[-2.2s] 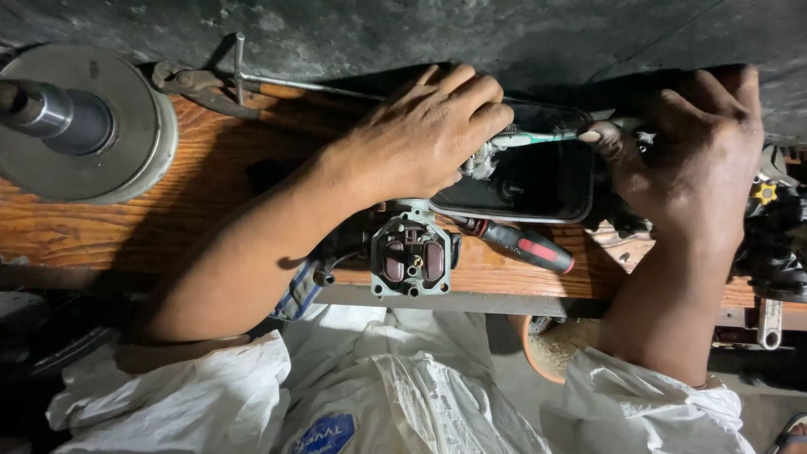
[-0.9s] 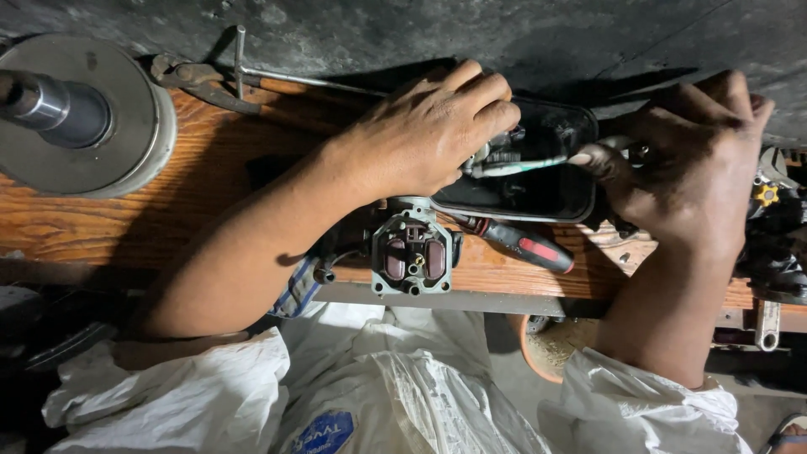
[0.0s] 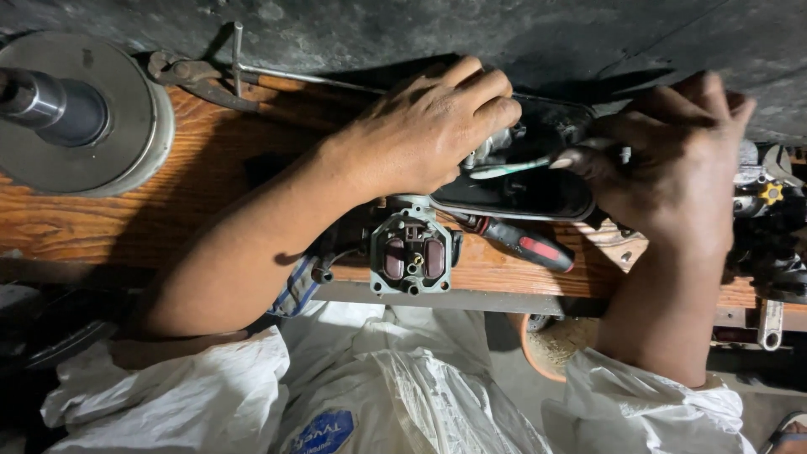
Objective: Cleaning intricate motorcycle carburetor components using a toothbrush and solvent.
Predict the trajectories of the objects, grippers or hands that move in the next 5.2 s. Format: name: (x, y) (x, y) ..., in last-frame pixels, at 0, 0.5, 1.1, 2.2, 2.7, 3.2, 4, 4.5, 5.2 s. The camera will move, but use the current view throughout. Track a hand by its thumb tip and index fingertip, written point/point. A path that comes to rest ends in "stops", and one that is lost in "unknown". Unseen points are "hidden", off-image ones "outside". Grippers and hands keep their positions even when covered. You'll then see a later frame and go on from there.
green and white toothbrush: (557, 160) (556, 175) (587, 146) (587, 149) (555, 167) (576, 141) (601, 140) (600, 123) (598, 120)
left hand: (443, 137)/(502, 116) (456, 133)/(504, 117) (461, 128)/(508, 116) (452, 172)/(492, 112) (464, 168)/(499, 102) (461, 166)/(497, 106) (455, 169)/(496, 101) (474, 169)/(500, 86) (479, 159)/(498, 86)
right hand: (573, 150)/(595, 136) (543, 178)/(588, 151) (581, 132)/(656, 151) (585, 125)/(649, 158) (539, 161)/(588, 138) (584, 132)/(634, 146) (592, 127)/(651, 134) (591, 112)/(648, 135) (597, 107)/(665, 150)

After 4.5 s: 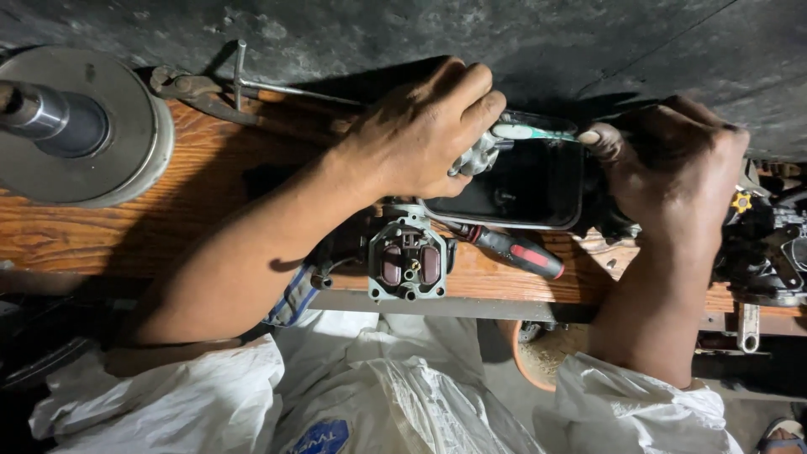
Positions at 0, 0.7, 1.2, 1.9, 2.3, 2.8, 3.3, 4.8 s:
green and white toothbrush: (583, 137) (581, 134) (586, 136) (588, 133) (577, 142) (575, 148) (575, 166) (609, 152)
gray metal carburetor float bowl: (475, 148) (477, 145) (476, 145) (478, 143) (479, 144) (479, 146) (483, 140) (492, 136)
left hand: (466, 181)/(490, 103) (470, 171)/(487, 102) (469, 172)/(491, 100) (472, 169)/(491, 102) (475, 173)/(494, 103) (477, 177)/(492, 106) (473, 169)/(497, 100) (485, 178)/(526, 90)
right hand: (574, 127)/(627, 148) (579, 122)/(643, 162) (592, 117)/(649, 163) (586, 122)/(640, 157) (589, 128)/(600, 150) (600, 138)/(590, 162) (570, 157)/(607, 169) (619, 137)/(661, 174)

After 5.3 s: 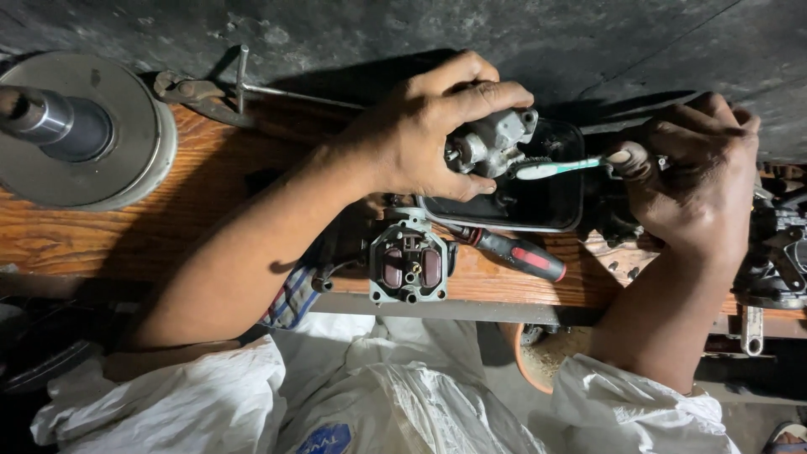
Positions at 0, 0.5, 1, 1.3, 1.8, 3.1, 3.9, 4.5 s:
green and white toothbrush: (608, 160) (618, 165) (547, 175) (606, 159) (579, 172) (580, 176) (603, 162) (577, 165)
left hand: (485, 187)/(526, 100) (473, 201)/(528, 104) (474, 187)/(500, 106) (475, 186)/(504, 109) (481, 188)/(508, 108) (492, 192)/(515, 114) (488, 193)/(515, 113) (484, 194)/(511, 117)
right hand: (613, 145)/(671, 183) (619, 146)/(674, 189) (530, 168)/(563, 159) (609, 130)/(639, 141) (567, 188)/(600, 166) (579, 188)/(608, 185) (582, 158)/(617, 167) (551, 157)/(589, 163)

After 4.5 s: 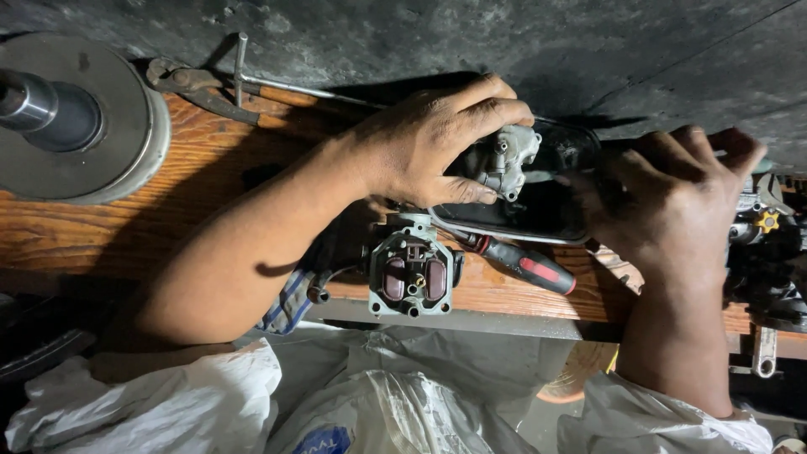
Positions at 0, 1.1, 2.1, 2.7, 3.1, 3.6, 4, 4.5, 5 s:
green and white toothbrush: (593, 174) (603, 184) (600, 184) (603, 183) (594, 181) (560, 190) (586, 186) (587, 189) (563, 192)
left hand: (494, 201)/(527, 121) (489, 206)/(527, 122) (499, 209)/(528, 122) (505, 207)/(527, 124) (504, 205)/(525, 124) (506, 211)/(530, 128) (505, 207)/(529, 122) (505, 208)/(528, 123) (503, 215)/(528, 127)
right hand: (565, 164)/(605, 172) (590, 178)/(630, 188) (583, 178)/(629, 193) (592, 180)/(638, 198) (575, 185)/(603, 159) (533, 194)/(567, 172) (558, 191)/(587, 171) (570, 191)/(599, 182) (537, 193)/(561, 171)

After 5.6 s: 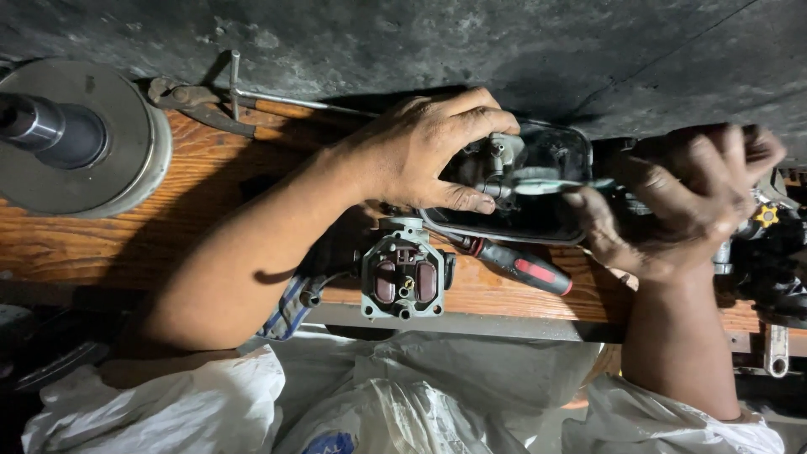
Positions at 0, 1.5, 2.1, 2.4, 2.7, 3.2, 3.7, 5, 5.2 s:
green and white toothbrush: (600, 183) (584, 181) (561, 197) (583, 183) (615, 173) (578, 183) (592, 178) (565, 194) (603, 172)
left hand: (495, 211)/(517, 129) (488, 216)/(519, 135) (476, 202)/(519, 130) (488, 214)/(517, 133) (476, 207)/(517, 132) (469, 206)/(521, 112) (477, 188)/(523, 123) (463, 195)/(527, 133) (465, 197)/(524, 131)
right hand: (599, 216)/(626, 175) (566, 186)/(596, 186) (539, 200)/(561, 191) (563, 192)/(586, 185) (590, 175)/(646, 184) (547, 179)/(590, 181) (579, 188)/(628, 195) (538, 201)/(560, 189) (591, 187)/(627, 179)

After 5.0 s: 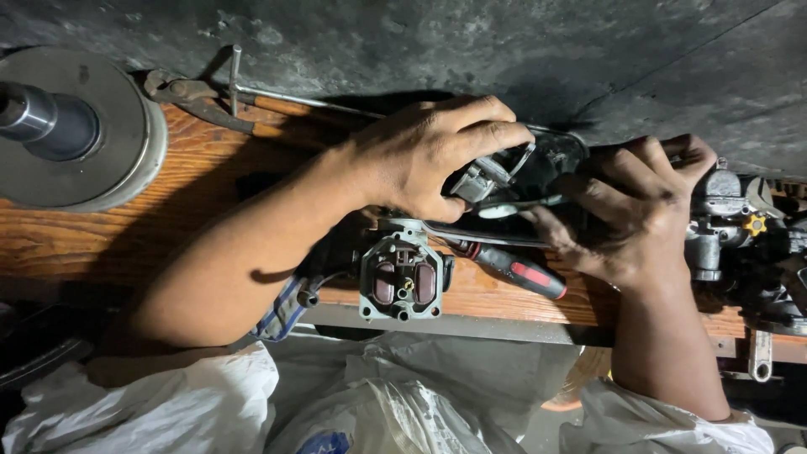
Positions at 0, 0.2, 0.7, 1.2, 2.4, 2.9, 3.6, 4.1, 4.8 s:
green and white toothbrush: (562, 199) (600, 178) (568, 197) (555, 200) (575, 195) (571, 192) (558, 200) (560, 196) (565, 201)
left hand: (462, 198)/(528, 137) (465, 200)/(525, 136) (467, 200)/(526, 134) (464, 196)/(525, 130) (474, 211)/(527, 123) stops
right hand: (536, 205)/(558, 194) (588, 193)/(623, 186) (544, 202)/(566, 191) (526, 201)/(547, 189) (567, 215)/(580, 191) (546, 188)/(571, 180) (533, 193)/(546, 195) (532, 186)/(549, 184) (524, 196)/(550, 202)

